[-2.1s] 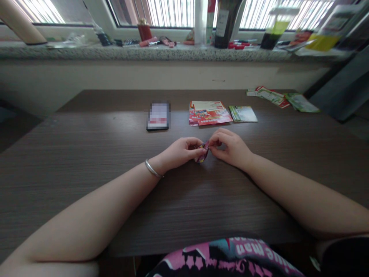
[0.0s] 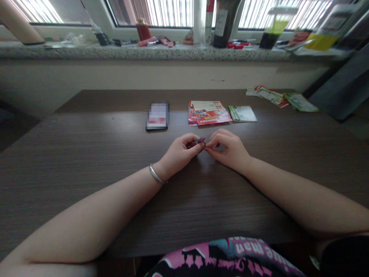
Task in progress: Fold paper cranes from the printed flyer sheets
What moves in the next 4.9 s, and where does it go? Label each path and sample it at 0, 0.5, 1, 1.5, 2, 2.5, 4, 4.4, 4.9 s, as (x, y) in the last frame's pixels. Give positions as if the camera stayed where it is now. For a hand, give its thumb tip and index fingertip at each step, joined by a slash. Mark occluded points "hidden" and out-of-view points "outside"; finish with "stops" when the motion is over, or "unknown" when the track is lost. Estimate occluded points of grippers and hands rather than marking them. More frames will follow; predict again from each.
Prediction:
folded paper crane: (201, 143) (200, 143) (201, 144) (203, 147) (202, 151) (202, 151) (198, 144) (197, 142) (196, 141)
left hand: (207, 145)/(203, 148) (206, 145)/(202, 149) (209, 144)/(204, 148) (209, 148)/(204, 152) (209, 149)/(204, 156) (210, 148)/(205, 153) (207, 143)/(201, 148) (204, 143)/(200, 145) (202, 142)/(199, 145)
right hand: (207, 148)/(209, 150) (205, 148)/(210, 147) (208, 144)/(207, 143) (211, 147)/(208, 146) (208, 147)/(206, 147) (209, 145)/(208, 146) (207, 148)/(206, 151) (203, 147)/(204, 146) (202, 144)/(204, 145)

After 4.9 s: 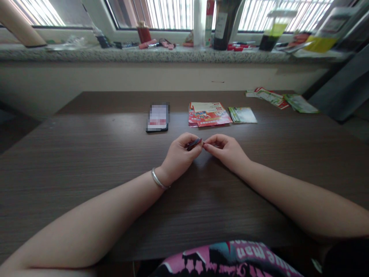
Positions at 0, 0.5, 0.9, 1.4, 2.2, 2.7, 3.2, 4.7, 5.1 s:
right hand: (202, 146)/(204, 147) (202, 148)/(205, 148) (200, 153)/(201, 149) (204, 146)/(206, 147) (205, 147)/(208, 145) (207, 143)/(210, 143) (207, 143)/(212, 143) (206, 143)/(208, 145) (207, 142)/(209, 145)

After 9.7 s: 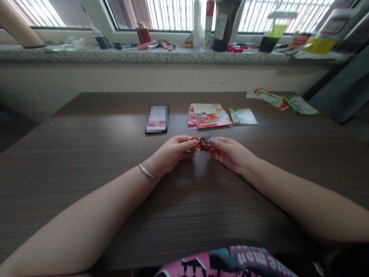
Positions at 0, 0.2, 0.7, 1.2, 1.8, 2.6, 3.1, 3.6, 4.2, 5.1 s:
folded paper crane: (204, 144) (204, 143) (204, 143) (203, 142) (204, 140) (205, 131) (205, 130) (199, 124) (184, 107) (175, 108)
red and blue printed flyer sheet: (212, 115) (212, 115) (212, 115) (212, 115) (212, 115) (212, 115) (212, 115) (212, 115) (212, 115) (208, 108)
left hand: (201, 142)/(199, 145) (200, 142)/(200, 145) (199, 141)/(199, 145) (200, 141)/(200, 144) (199, 139)/(200, 142) (191, 129)/(188, 139) (190, 129)/(191, 136) (196, 135)/(199, 137) (196, 148)/(196, 147) (195, 146)/(194, 141)
right hand: (209, 140)/(207, 142) (210, 139)/(206, 141) (210, 140)/(206, 141) (209, 141)/(207, 140) (209, 137)/(206, 137) (217, 124)/(209, 133) (221, 120)/(225, 132) (209, 130)/(214, 126) (189, 108)/(190, 110) (207, 121)/(205, 114)

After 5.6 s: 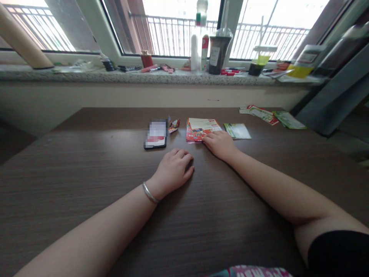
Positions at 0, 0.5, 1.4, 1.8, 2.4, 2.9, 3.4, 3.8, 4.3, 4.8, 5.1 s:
red and blue printed flyer sheet: (206, 131) (208, 151) (209, 177) (213, 187) (211, 186) (209, 184) (210, 186) (213, 189) (208, 184) stops
left hand: (193, 167)/(192, 161) (191, 158)/(191, 148) (199, 185)/(204, 164) (195, 187)/(203, 176) (200, 194)/(209, 177) (197, 189)/(204, 172) (197, 196)/(205, 175) (200, 195)/(208, 178) (197, 192)/(205, 172) (197, 191)/(204, 174) (198, 189)/(204, 173)
right hand: (204, 141)/(204, 142) (218, 161)/(216, 162) (228, 175)/(221, 175) (220, 175)/(218, 175) (215, 178)/(212, 177) (222, 179)/(211, 175) (218, 175)/(209, 165) (222, 184)/(215, 176) (219, 180)/(208, 173) (216, 177)/(204, 171) (216, 177)/(206, 170)

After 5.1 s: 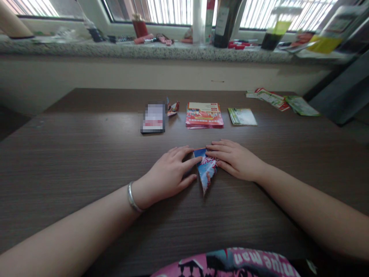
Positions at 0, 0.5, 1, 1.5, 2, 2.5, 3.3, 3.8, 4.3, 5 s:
red and blue printed flyer sheet: (206, 168) (205, 168) (203, 170) (199, 177) (199, 179) (198, 178) (196, 176) (199, 175) stops
left hand: (195, 175)/(202, 158) (196, 174)/(202, 158) (193, 161)/(191, 153) (195, 163)/(188, 156) (194, 162)/(192, 159) (194, 163)/(188, 156) (195, 160)/(194, 156) (198, 159)/(197, 153) (199, 155)/(196, 140) (203, 156)/(199, 152)
right hand: (216, 163)/(205, 155) (215, 162)/(205, 154) (214, 167)/(203, 157) (210, 174)/(199, 162) (209, 175)/(199, 163) (209, 176)/(198, 164) (210, 172)/(200, 160) (211, 162)/(210, 161) (210, 164)/(210, 162) (210, 163)/(212, 164)

